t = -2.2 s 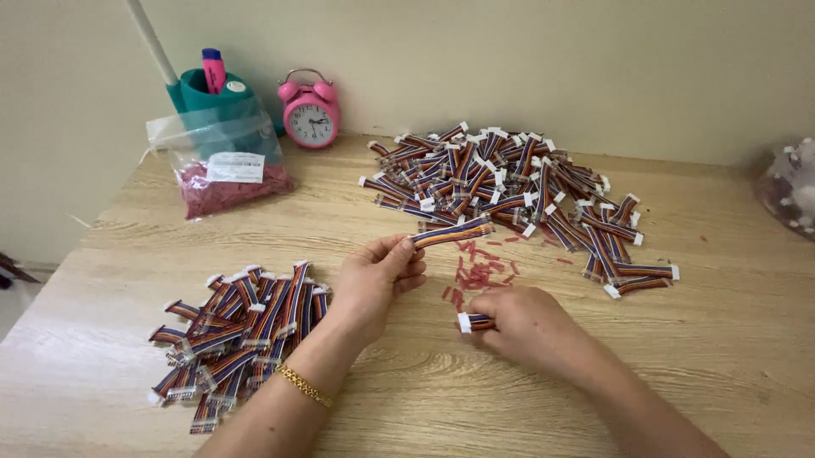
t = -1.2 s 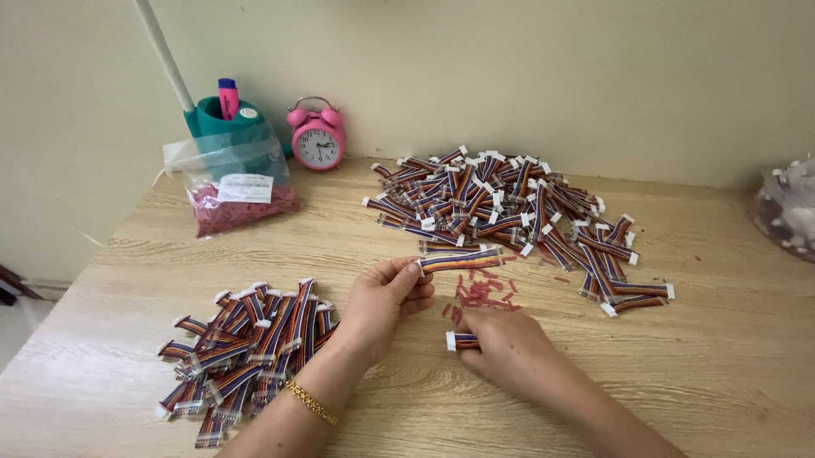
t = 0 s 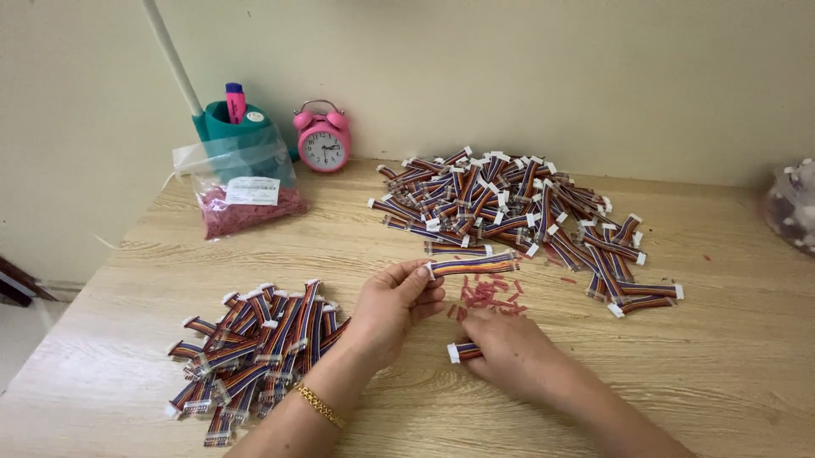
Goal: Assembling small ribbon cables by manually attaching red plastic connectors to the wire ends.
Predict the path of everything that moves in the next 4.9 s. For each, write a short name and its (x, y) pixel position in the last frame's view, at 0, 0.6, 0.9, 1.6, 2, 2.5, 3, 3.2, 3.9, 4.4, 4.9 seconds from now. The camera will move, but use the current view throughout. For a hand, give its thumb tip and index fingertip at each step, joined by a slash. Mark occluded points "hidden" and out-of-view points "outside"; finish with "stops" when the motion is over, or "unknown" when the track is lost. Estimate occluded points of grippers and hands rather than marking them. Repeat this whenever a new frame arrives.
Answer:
multicolored ribbon cable with white plug: (471, 266) (469, 265) (472, 264) (471, 264) (468, 272) (474, 295) (475, 298) (476, 299) (496, 310) stops
multicolored ribbon cable with white plug: (470, 351) (471, 340) (497, 312) (488, 317) (509, 289) (513, 288) (505, 299) (505, 299) (507, 305) stops
left hand: (423, 270)/(430, 268) (423, 270)/(429, 267) (423, 269)/(431, 265) (424, 269)/(432, 265) (427, 274)/(430, 258) (454, 288)/(465, 284) (468, 294)/(470, 308) (466, 294)/(467, 302) (469, 297)/(473, 311) (472, 307)/(476, 303) (465, 303)/(458, 282)
right hand: (466, 361)/(471, 350) (465, 354)/(471, 343) (482, 327)/(478, 319) (481, 336)/(483, 327) (488, 310)/(485, 306) (487, 301)/(483, 294) (476, 310)/(471, 291) (477, 311)/(468, 286) (477, 320)/(467, 294) (482, 317)/(479, 294) (479, 318)/(479, 297)

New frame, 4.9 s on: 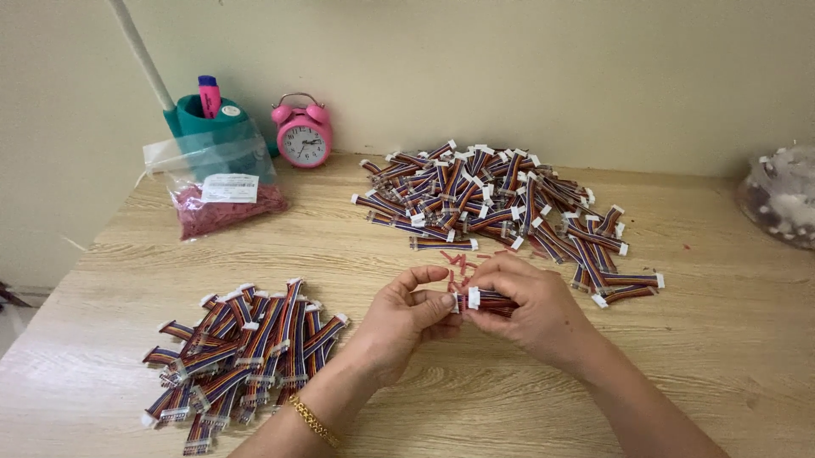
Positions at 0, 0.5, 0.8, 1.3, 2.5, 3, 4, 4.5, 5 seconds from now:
multicolored ribbon cable with white plug: (484, 304) (483, 304) (480, 303) (472, 291) (484, 304) (483, 306) (333, 330) (250, 343) (250, 343)
multicolored ribbon cable with white plug: (497, 300) (495, 303) (491, 303) (515, 289) (493, 306) (494, 310) (579, 253) (575, 252) (591, 235)
left hand: (450, 298)/(443, 277) (451, 298)/(445, 279) (449, 296)/(442, 275) (434, 289)/(438, 277) (451, 299)/(458, 289) (456, 302)/(461, 293) (303, 260)/(299, 269) (456, 320)/(466, 314) (466, 274)/(472, 262)
right hand: (464, 313)/(463, 292) (467, 320)/(457, 292) (465, 314)/(456, 286) (489, 303)/(487, 273) (479, 305)/(482, 312) (478, 305)/(480, 317) (563, 253)/(565, 257) (563, 257)/(567, 241) (585, 240)/(586, 231)

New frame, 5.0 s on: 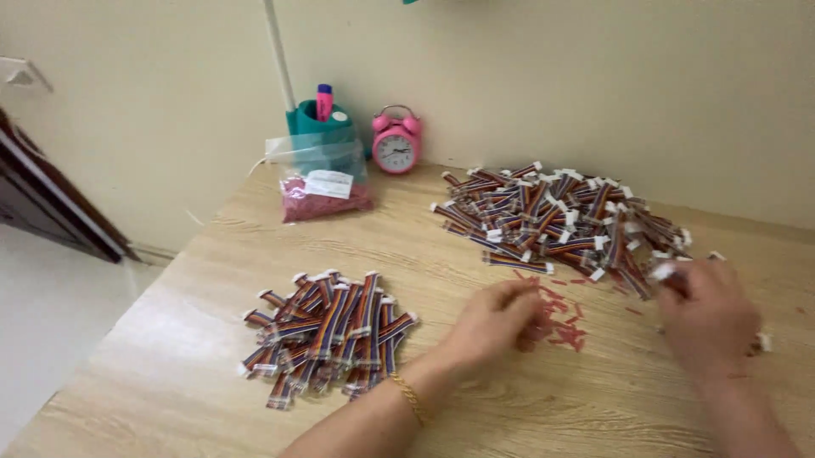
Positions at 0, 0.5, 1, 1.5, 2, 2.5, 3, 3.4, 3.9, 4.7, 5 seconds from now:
multicolored ribbon cable with white plug: (678, 280) (617, 311) (633, 295) (633, 304) (613, 302) (616, 306) (594, 312) (595, 313) (597, 316) (583, 312) (590, 309)
multicolored ribbon cable with white plug: hidden (544, 284) (549, 287) (548, 281) (535, 295) (528, 288) (532, 295) (533, 296) (534, 298) (535, 307) (537, 311)
left hand: (538, 297)/(543, 287) (511, 282)/(512, 289) (507, 275)/(512, 283) (502, 271)/(517, 267) (501, 290)/(505, 278) (487, 286)/(491, 275) (495, 290)/(499, 277) (497, 290)/(500, 279) (497, 291)/(500, 280) (520, 302)/(526, 289) (520, 303)/(530, 288)
right hand: (669, 284)/(672, 274) (585, 300)/(582, 282) (595, 284)/(584, 285) (598, 279)/(588, 276) (579, 310)/(574, 295) (584, 312)/(578, 297) (573, 328)/(586, 318) (577, 331)/(586, 330) (584, 333)/(590, 327) (548, 312)/(546, 307) (552, 299)/(550, 298)

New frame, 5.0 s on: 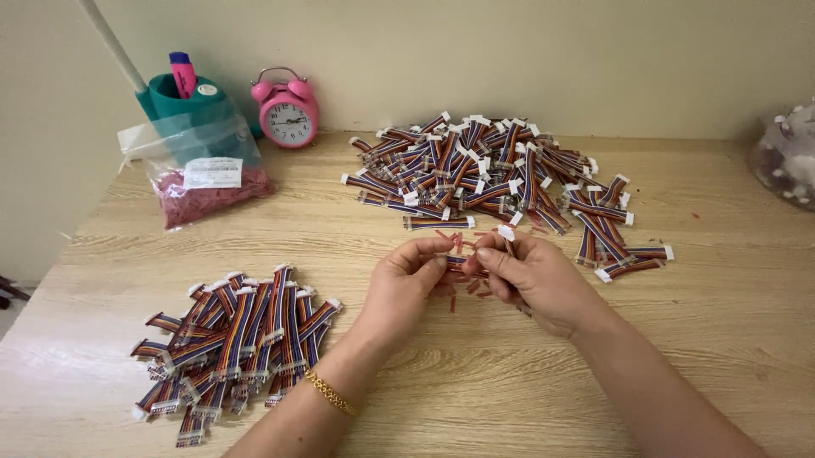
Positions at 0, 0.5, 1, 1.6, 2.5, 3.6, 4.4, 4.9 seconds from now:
multicolored ribbon cable with white plug: (512, 252) (497, 267) (489, 276) (488, 271) (492, 272) (492, 276) (493, 275) (488, 264)
multicolored ribbon cable with white plug: (463, 263) (464, 265) (470, 267) (475, 265) (480, 266) (483, 268) (480, 269) (481, 262)
left hand: (446, 258)/(455, 242) (451, 264)/(449, 244) (458, 268)/(447, 247) (452, 270)/(442, 240) (449, 263)/(448, 247) (452, 266)/(453, 257) (446, 266)/(449, 258) (449, 258)/(453, 247)
right hand: (475, 249)/(474, 248) (470, 279)/(464, 247) (477, 292)/(468, 228) (459, 278)/(455, 250) (471, 288)/(463, 255) (475, 283)/(461, 257) (468, 278)/(456, 254) (468, 280)/(460, 242)

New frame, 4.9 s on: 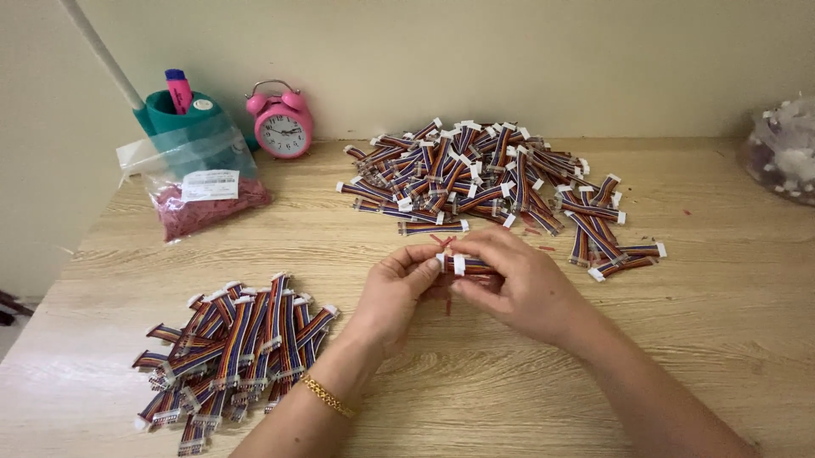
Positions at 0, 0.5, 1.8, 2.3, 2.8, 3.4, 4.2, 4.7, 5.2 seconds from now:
multicolored ribbon cable with white plug: (480, 267) (481, 273) (485, 280) (486, 273) (488, 275) (528, 218) (583, 246) (603, 238) (639, 203)
multicolored ribbon cable with white plug: (474, 266) (472, 266) (471, 268) (475, 268) (476, 270) (459, 261) (337, 303) (256, 331) (256, 331)
left hand: (443, 263)/(447, 251) (450, 268)/(457, 253) (444, 269)/(452, 256) (449, 267)/(455, 253) (456, 271)/(465, 259) (415, 250)/(424, 237) (275, 251)/(264, 275) (442, 290)/(441, 287) (443, 268)/(450, 255)
right hand: (460, 283)/(452, 247) (469, 274)/(473, 275) (469, 274)/(472, 284) (476, 270)/(473, 280) (476, 271)/(477, 282) (528, 234)/(516, 226) (554, 260)/(582, 248) (599, 252)/(612, 258) (620, 213)/(628, 223)

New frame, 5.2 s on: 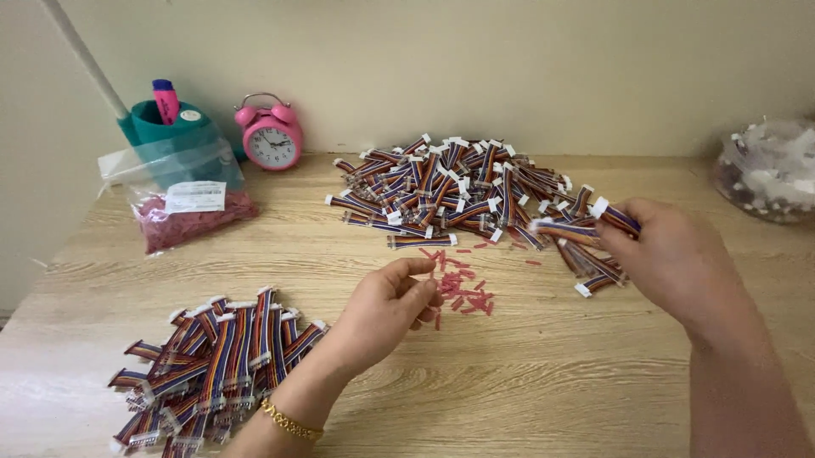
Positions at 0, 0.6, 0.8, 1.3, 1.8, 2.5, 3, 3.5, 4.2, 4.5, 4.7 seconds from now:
multicolored ribbon cable with white plug: (620, 220) (546, 251) (533, 251) (498, 274) (497, 282) (492, 275) (481, 287) (478, 288) (479, 293) (475, 294) (472, 291)
multicolored ribbon cable with white plug: (570, 233) (479, 274) (470, 271) (429, 240) (433, 247) (442, 251) (450, 273) (461, 279) (454, 282) stops
left hand: (433, 282)/(439, 269) (425, 274)/(430, 276) (424, 270)/(429, 270) (392, 252)/(392, 252) (397, 255)/(398, 253) (411, 263)/(411, 261) (437, 273)/(435, 268) (440, 283)/(440, 272) (441, 285)/(440, 273) stops
right hand: (602, 230)/(610, 239) (520, 257)/(507, 253) (510, 258)/(498, 253) (495, 291)/(488, 279) (497, 296)/(489, 279) (467, 286)/(459, 278) (453, 297)/(446, 268) (456, 294)/(446, 266) (460, 295)/(446, 265) (461, 296)/(442, 266) (452, 296)/(437, 260)

